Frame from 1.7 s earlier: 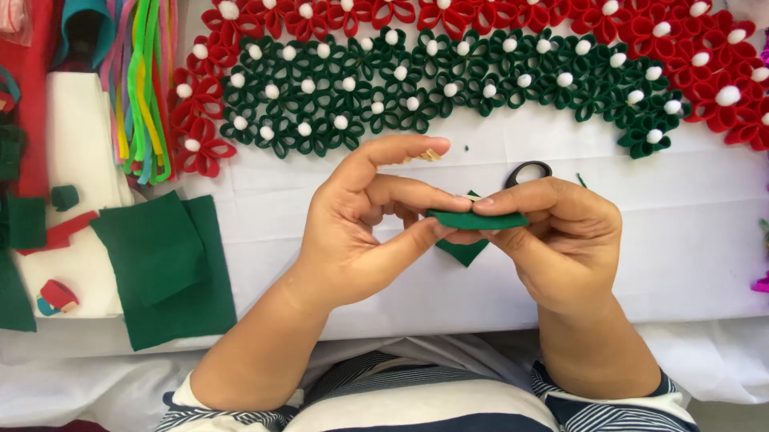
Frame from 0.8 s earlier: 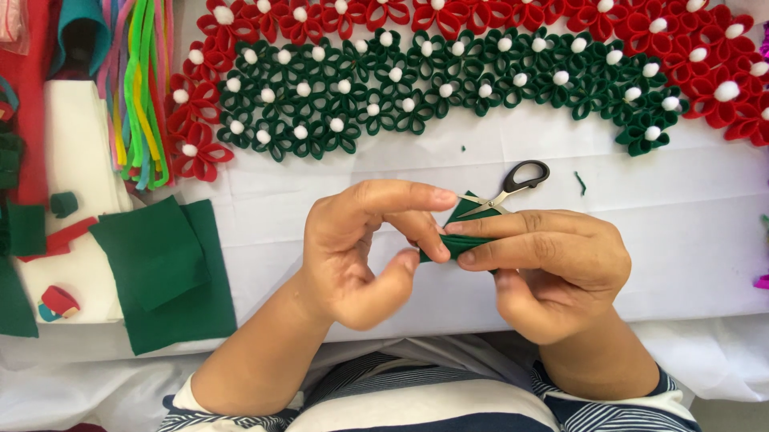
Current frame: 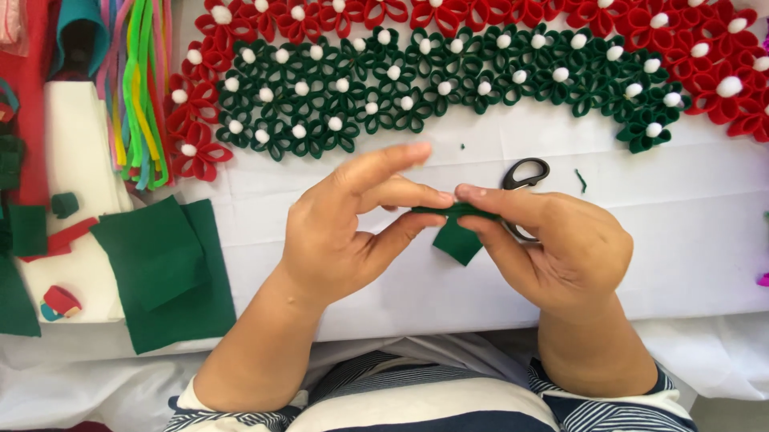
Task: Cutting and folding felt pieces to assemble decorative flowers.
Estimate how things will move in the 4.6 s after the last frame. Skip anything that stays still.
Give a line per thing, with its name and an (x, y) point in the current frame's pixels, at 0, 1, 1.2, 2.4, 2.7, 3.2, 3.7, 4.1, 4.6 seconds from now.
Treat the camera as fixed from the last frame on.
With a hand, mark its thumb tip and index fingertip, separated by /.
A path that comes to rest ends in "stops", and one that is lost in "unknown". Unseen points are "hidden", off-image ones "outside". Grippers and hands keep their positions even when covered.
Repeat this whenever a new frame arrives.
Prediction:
small green felt piece: (457, 211) (455, 224) (458, 223) (469, 241) (464, 244) (456, 242) (466, 249) (473, 242) (470, 236)
left hand: (438, 216)/(415, 154) (436, 225)/(421, 198) (433, 221)/(416, 191) (457, 237)/(428, 184) (452, 259)/(420, 184) (443, 243)/(400, 202) (447, 243)/(413, 192) (449, 236)/(415, 143) (457, 238)/(422, 128)
right hand: (466, 213)/(479, 195) (466, 229)/(480, 209) (466, 232)/(485, 203) (447, 255)/(497, 234) (474, 241)/(490, 232) (442, 288)/(471, 240) (474, 240)/(468, 237) (446, 240)/(469, 225) (472, 214)/(499, 197)

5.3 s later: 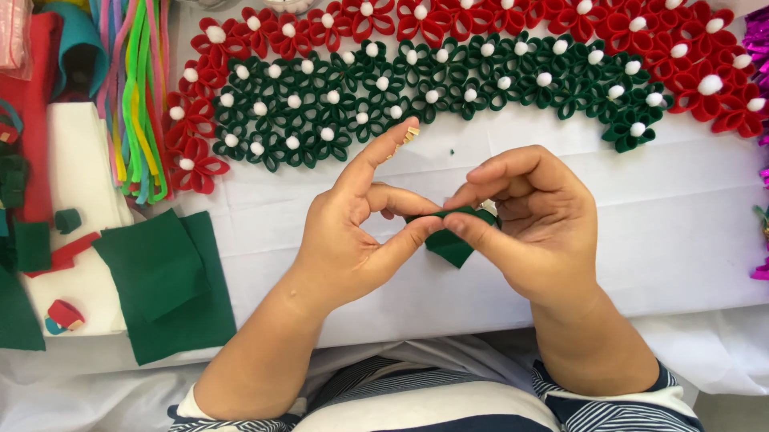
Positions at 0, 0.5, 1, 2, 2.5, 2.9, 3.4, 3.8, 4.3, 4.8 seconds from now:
small green felt piece: (452, 223) (448, 231) (452, 230) (447, 218) (445, 209) (448, 208) (447, 220) (450, 220) (449, 221) (443, 219)
left hand: (439, 222)/(407, 126) (442, 213)/(402, 131) (430, 209)/(402, 132) (442, 229)/(376, 138) (436, 212)/(377, 134) (437, 214)/(370, 122) (435, 228)/(406, 132) (441, 240)/(412, 153) (436, 231)/(414, 156) (426, 217)/(413, 214)
right hand: (446, 221)/(477, 182) (462, 208)/(520, 205) (466, 206)/(541, 210) (458, 232)/(532, 201) (461, 215)/(525, 197) (465, 208)/(536, 188) (460, 222)/(524, 193) (467, 215)/(537, 204) (461, 220)/(548, 210) (463, 231)/(520, 230)

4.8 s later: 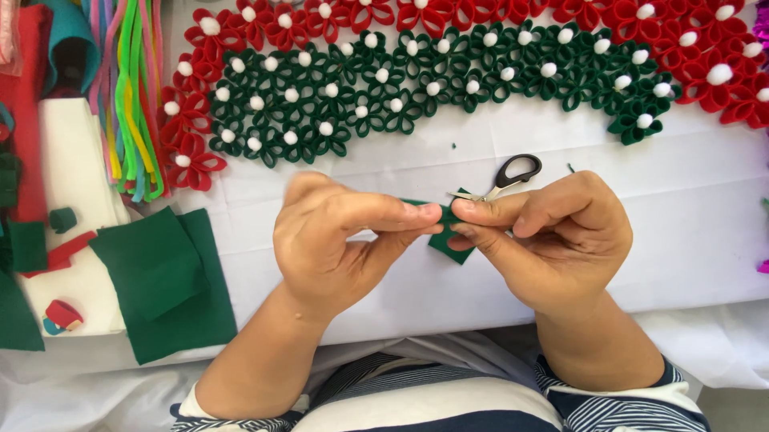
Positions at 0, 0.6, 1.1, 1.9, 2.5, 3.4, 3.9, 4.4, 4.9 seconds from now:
small green felt piece: (445, 216) (446, 197) (447, 201) (452, 184) (456, 189) (448, 200) (459, 212) (463, 240) (462, 253)
left hand: (428, 214)/(414, 211) (447, 243)/(374, 166) (436, 229)/(363, 150) (431, 199)/(381, 133) (432, 200)/(363, 120) (425, 217)/(370, 154) (432, 247)/(424, 248) (431, 238)/(427, 207) (415, 253)/(387, 261)
right hand: (466, 228)/(524, 227) (471, 233)/(540, 231) (464, 234)/(546, 224) (462, 232)/(530, 239) (463, 224)/(541, 223) (469, 237)/(540, 247) (467, 234)/(582, 209) (475, 237)/(620, 196) (475, 252)/(496, 214)

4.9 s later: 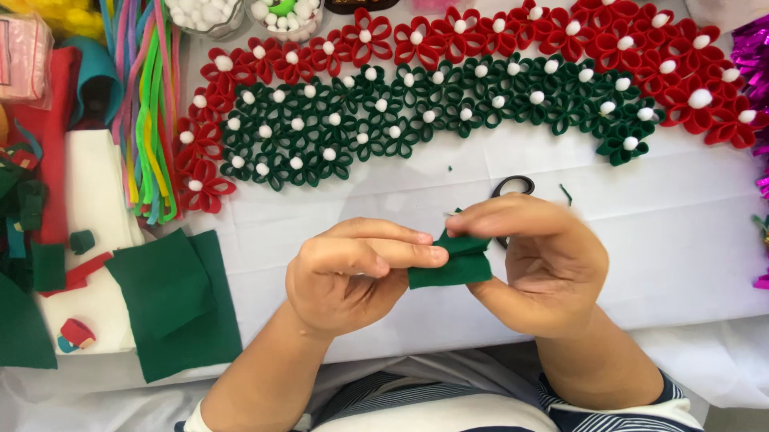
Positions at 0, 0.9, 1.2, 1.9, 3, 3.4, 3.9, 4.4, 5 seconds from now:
small green felt piece: (452, 263) (444, 283) (442, 274) (445, 256) (430, 312) outside outside outside outside
left hand: (409, 264)/(382, 270) (412, 268)/(384, 245) (415, 263)/(387, 235) (443, 272)/(380, 218) (438, 346)/(398, 273) outside outside unknown
right hand: (465, 262)/(482, 226) (481, 274)/(465, 284) (486, 273)/(465, 282) (446, 278)/(466, 270) (448, 307)/(441, 294) (483, 403)/(480, 376) outside outside outside

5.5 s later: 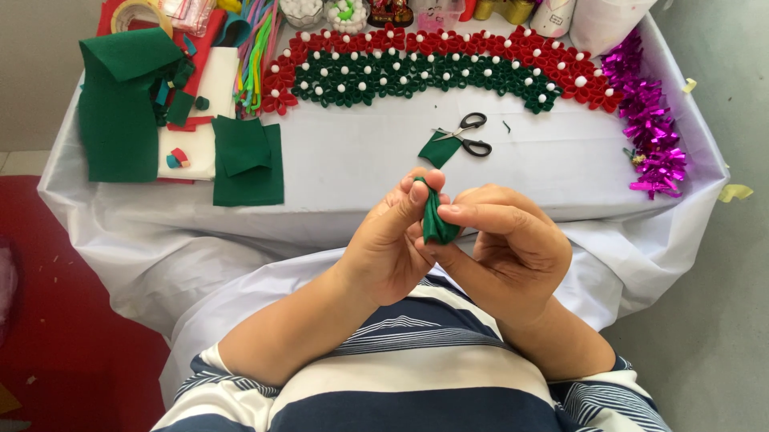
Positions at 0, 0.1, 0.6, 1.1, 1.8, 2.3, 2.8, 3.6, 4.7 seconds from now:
small green felt piece: (435, 217) (437, 222) (431, 225) (441, 243) (443, 244) (430, 242) (425, 261) (433, 257) (438, 263)
left hand: (419, 185)/(435, 180) (422, 189)/(437, 185) (408, 191)/(421, 191) (413, 233)/(382, 214) (416, 232)/(360, 233) (407, 227)/(353, 236) (409, 237)/(355, 237) (423, 249)/(359, 246) (429, 265)/(381, 247)
right hand: (425, 241)/(448, 213) (425, 238)/(444, 216) (408, 269)/(478, 214) (435, 257)/(486, 226) (438, 247)/(482, 219) (452, 255)/(481, 230) (446, 263)/(471, 238) (420, 268)/(453, 262) (446, 272)/(472, 252)

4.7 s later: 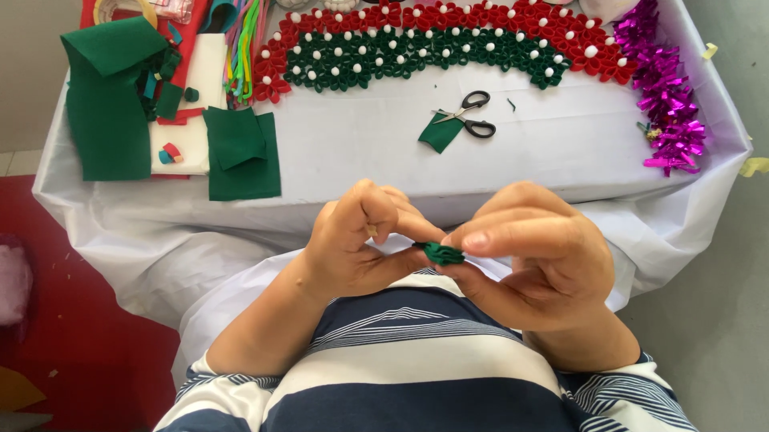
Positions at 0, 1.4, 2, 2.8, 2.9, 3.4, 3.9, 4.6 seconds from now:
small green felt piece: (441, 252) (399, 178) (397, 174) (395, 183) (396, 180) (400, 98) (412, 65) (419, 81)
left hand: (431, 254)/(379, 234) (393, 179)/(368, 162) (389, 176)/(367, 163) (384, 190)/(373, 166) (385, 186)/(371, 159) (398, 95)/(368, 73) (410, 80)/(370, 68) (412, 88)/(384, 76)
right hand: (449, 262)/(478, 241) (405, 180)/(412, 164) (407, 178)/(410, 157) (406, 189)/(400, 180) (404, 188)/(402, 180) (416, 113)/(404, 111) (412, 77)/(410, 48) (410, 94)/(415, 53)

